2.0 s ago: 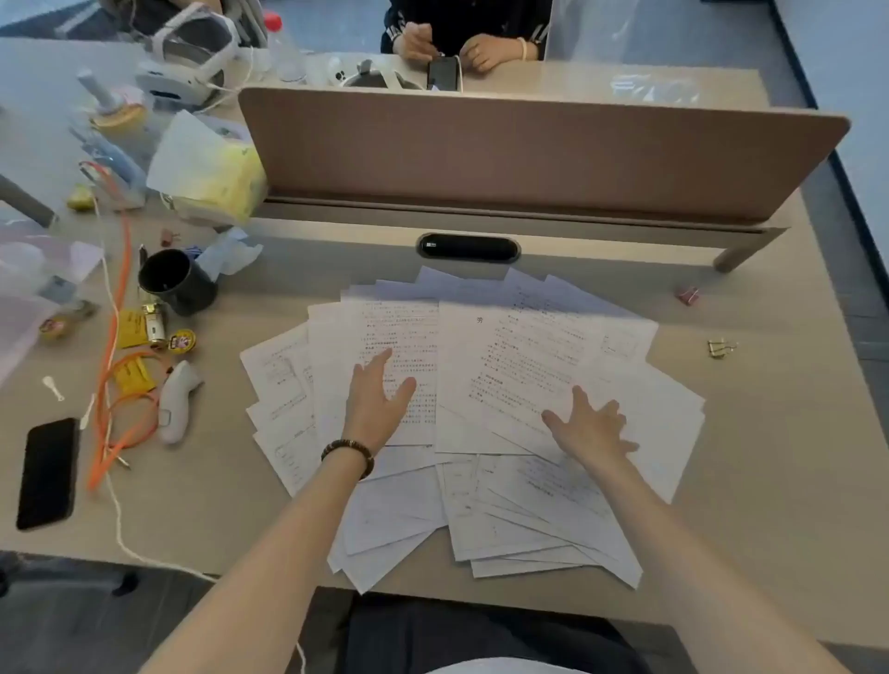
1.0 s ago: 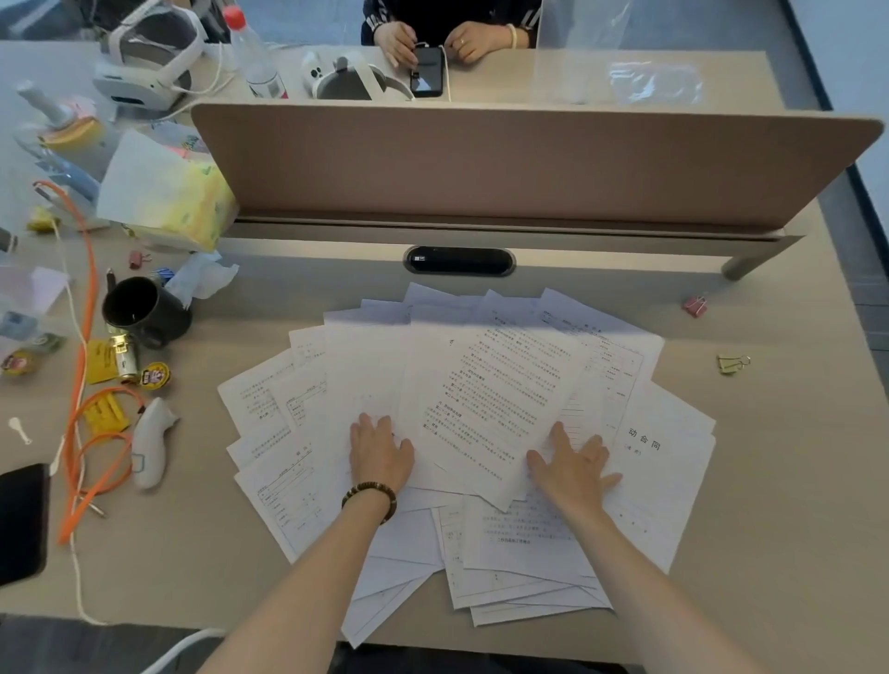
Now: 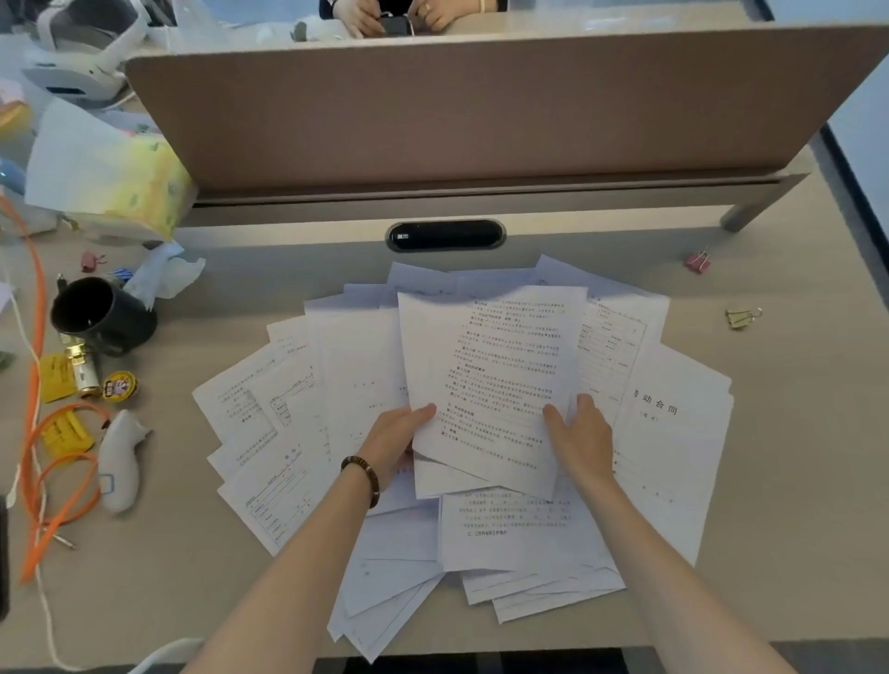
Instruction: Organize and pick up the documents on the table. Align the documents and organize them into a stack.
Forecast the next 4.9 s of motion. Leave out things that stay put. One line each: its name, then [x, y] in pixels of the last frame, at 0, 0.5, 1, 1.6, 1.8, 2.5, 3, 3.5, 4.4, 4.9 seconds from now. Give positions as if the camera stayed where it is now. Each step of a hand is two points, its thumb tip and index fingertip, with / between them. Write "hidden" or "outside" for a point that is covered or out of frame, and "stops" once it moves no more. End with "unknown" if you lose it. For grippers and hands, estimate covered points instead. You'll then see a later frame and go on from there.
stack of white printed documents: [492, 392] [494, 388] [498, 399] [508, 388] [480, 384] [465, 435] [478, 429] [480, 408] [466, 385] [442, 416]
left hand: [435, 408]/[440, 415] [450, 427]/[452, 406] [449, 433]/[455, 418] [424, 502]/[407, 435] [413, 478]/[407, 428] [414, 474]/[412, 448] [409, 452]/[405, 437] [415, 439]/[408, 450] [412, 431]/[413, 408] [400, 423]/[408, 423]
right hand: [548, 406]/[563, 408] [546, 404]/[547, 397] [554, 428]/[553, 404] [578, 480]/[595, 453] [560, 463]/[576, 444] [540, 454]/[557, 408] [569, 443]/[593, 434] [554, 441]/[567, 424] [527, 429]/[537, 415] [556, 408]/[574, 385]

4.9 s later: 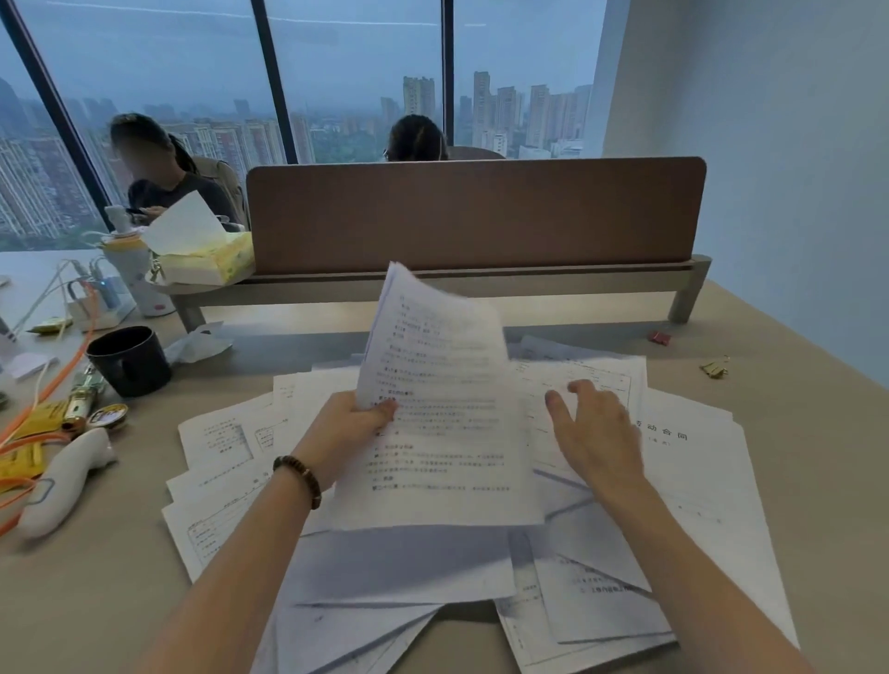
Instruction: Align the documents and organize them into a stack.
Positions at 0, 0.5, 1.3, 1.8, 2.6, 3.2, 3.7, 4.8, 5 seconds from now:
stack of white printed documents: [438, 410] [435, 448] [446, 450] [447, 450] [450, 449] [435, 449] [432, 446] [397, 444] [399, 445]
loose bunch of forms and contract pages: [576, 417] [561, 436] [564, 438] [566, 440] [581, 446] [595, 341] [575, 287] [539, 438] [536, 447]
left hand: [395, 401]/[403, 408] [392, 440]/[396, 446] [405, 443]/[407, 446] [406, 443]/[407, 447] [409, 443]/[411, 446] [406, 443]/[408, 441] [391, 438]/[397, 436] [375, 436]/[382, 431] [378, 433]/[385, 434]
right hand: [552, 391]/[568, 388] [558, 438]/[596, 419] [556, 435]/[602, 420] [584, 443]/[617, 413] [599, 441]/[597, 426] [592, 295]/[587, 271] [638, 280]/[611, 258] [575, 421]/[569, 418] [575, 455]/[566, 436]

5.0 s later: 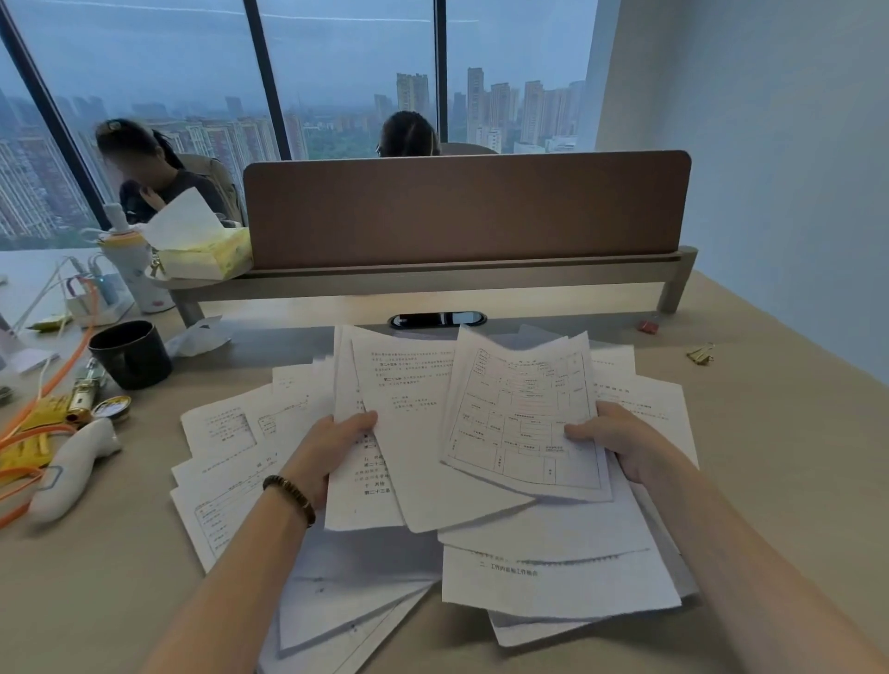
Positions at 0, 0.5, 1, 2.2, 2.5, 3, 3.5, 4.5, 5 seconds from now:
stack of white printed documents: [396, 431] [458, 429] [466, 388] [468, 343] [469, 336] [470, 347] [466, 295] [435, 384] [423, 441]
loose bunch of forms and contract pages: [528, 431] [498, 409] hidden hidden hidden hidden hidden hidden hidden
thin bunch of printed forms: hidden hidden hidden [577, 525] [577, 525] [577, 525] [577, 525] [577, 525] [564, 505]
left hand: [375, 419]/[382, 420] [395, 419]/[396, 424] [423, 412]/[426, 393] [418, 327]/[419, 309] [415, 326]/[422, 317] [421, 358]/[423, 339] [415, 323]/[416, 312] [394, 382]/[397, 390] [382, 426]/[384, 441]
right hand: [565, 438]/[557, 420] [551, 386]/[536, 391] [520, 396]/[512, 369] [535, 291]/[537, 274] [533, 299]/[546, 282] [533, 327]/[538, 308] [537, 297]/[542, 293] [522, 376]/[519, 403] [541, 448]/[559, 393]

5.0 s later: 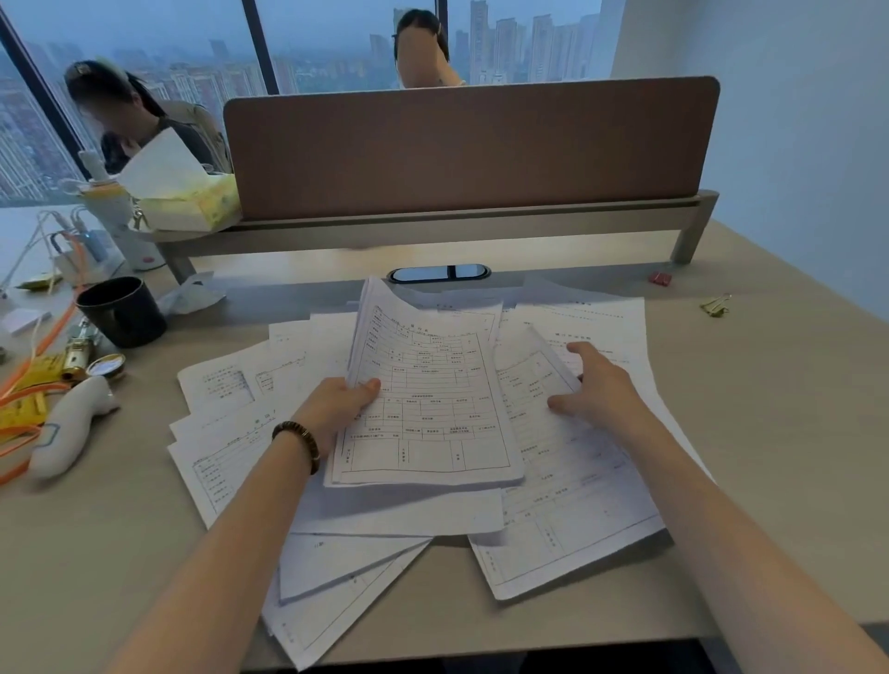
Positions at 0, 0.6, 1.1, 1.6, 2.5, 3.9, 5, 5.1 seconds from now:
stack of white printed documents: [424, 396] [452, 400] [454, 385] [459, 398] [453, 397] [484, 286] [455, 361] [453, 365]
thin bunch of printed forms: [569, 459] [600, 404] [605, 371] [599, 367] [603, 249] hidden hidden hidden
left hand: [382, 381]/[385, 396] [413, 383]/[414, 398] [411, 372]/[415, 389] [419, 380]/[420, 395] [417, 376]/[421, 390] [449, 342]/[446, 319] [410, 352]/[416, 363] [409, 362]/[412, 369]
right hand: [546, 402]/[566, 346] [607, 381]/[633, 365] [631, 363]/[641, 341] [625, 354]/[621, 340] [612, 179]/[615, 185] [553, 299]/[552, 279] [530, 357]/[512, 342] [524, 358]/[505, 343]

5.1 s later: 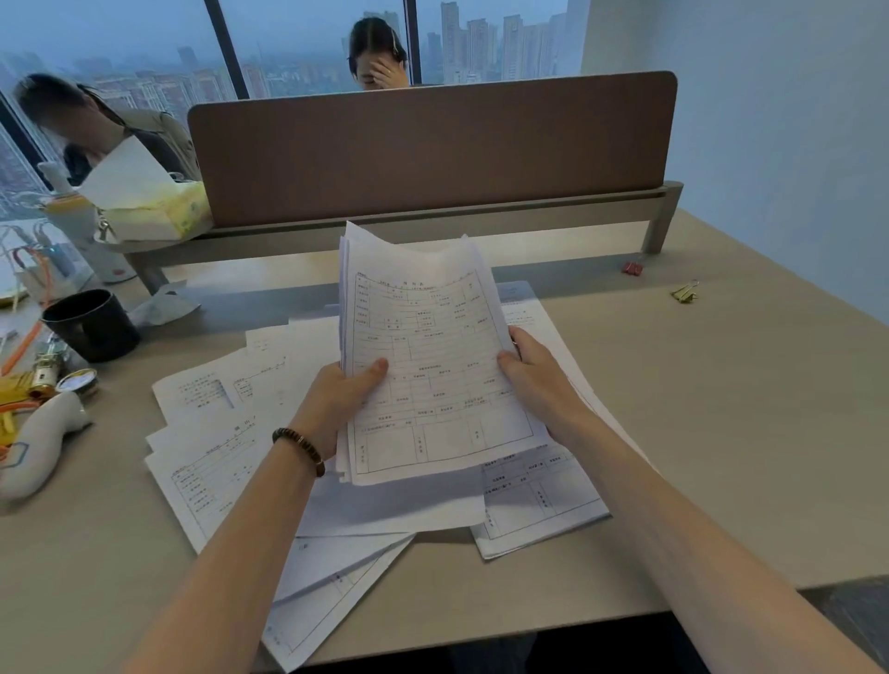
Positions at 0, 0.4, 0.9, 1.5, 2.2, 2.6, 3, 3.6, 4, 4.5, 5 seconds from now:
stack of white printed documents: [431, 361] [400, 384] [412, 394] [406, 388] [408, 390] [409, 389] [419, 393] [467, 364] [457, 296] [431, 289] [439, 297]
sheaf of printed table forms: [542, 466] [539, 431] [550, 431] [541, 375] [537, 369] [540, 366] [556, 331] [459, 371] hidden hidden hidden
left hand: [387, 361]/[391, 367] [358, 377]/[363, 393] [367, 388]/[368, 401] [360, 387]/[365, 399] [365, 388]/[367, 398] [364, 386]/[368, 396] [378, 387]/[382, 396] [385, 341]/[407, 347] [395, 345]/[400, 323] [398, 348]/[399, 328] [392, 333]/[399, 326]
right hand: [500, 351]/[481, 337] [531, 382]/[558, 368] [548, 386]/[557, 357] [570, 333]/[564, 340] [546, 353]/[543, 345] [541, 342]/[543, 339] [532, 267]/[544, 262] [526, 327]/[518, 337] [513, 322]/[518, 296] [498, 309]/[502, 297] [504, 334]/[501, 318]

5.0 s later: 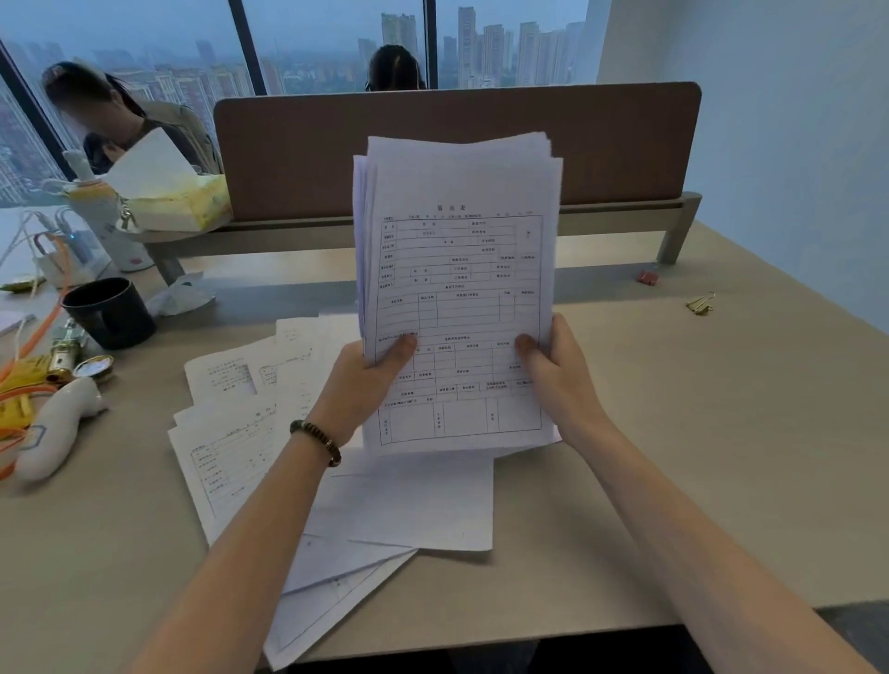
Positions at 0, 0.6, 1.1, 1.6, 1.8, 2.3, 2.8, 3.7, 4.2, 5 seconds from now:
stack of white printed documents: [458, 299] [351, 404] [381, 390] [382, 371] [369, 385] [383, 392] [367, 387] [443, 353] [443, 225] [434, 276]
few white text sheets: [417, 497] [451, 409] [477, 403] [496, 380] [493, 384] [501, 375] [492, 278] [449, 353] hidden hidden
left hand: [410, 332]/[417, 326] [306, 409]/[308, 423] [338, 392]/[337, 408] [345, 374]/[347, 386] [335, 390]/[334, 400] [346, 395]/[346, 406] [346, 384]/[348, 398] [389, 377]/[392, 365] [378, 320]/[377, 303] [389, 335]/[387, 322]
right hand: [522, 338]/[519, 322] [464, 389]/[495, 371] [480, 382]/[513, 336] [515, 376]/[518, 362] [545, 368]/[536, 370] [512, 337]/[523, 329] [556, 223]/[539, 241] [505, 355]/[501, 334] [512, 279]/[515, 252] [534, 260]/[523, 267]

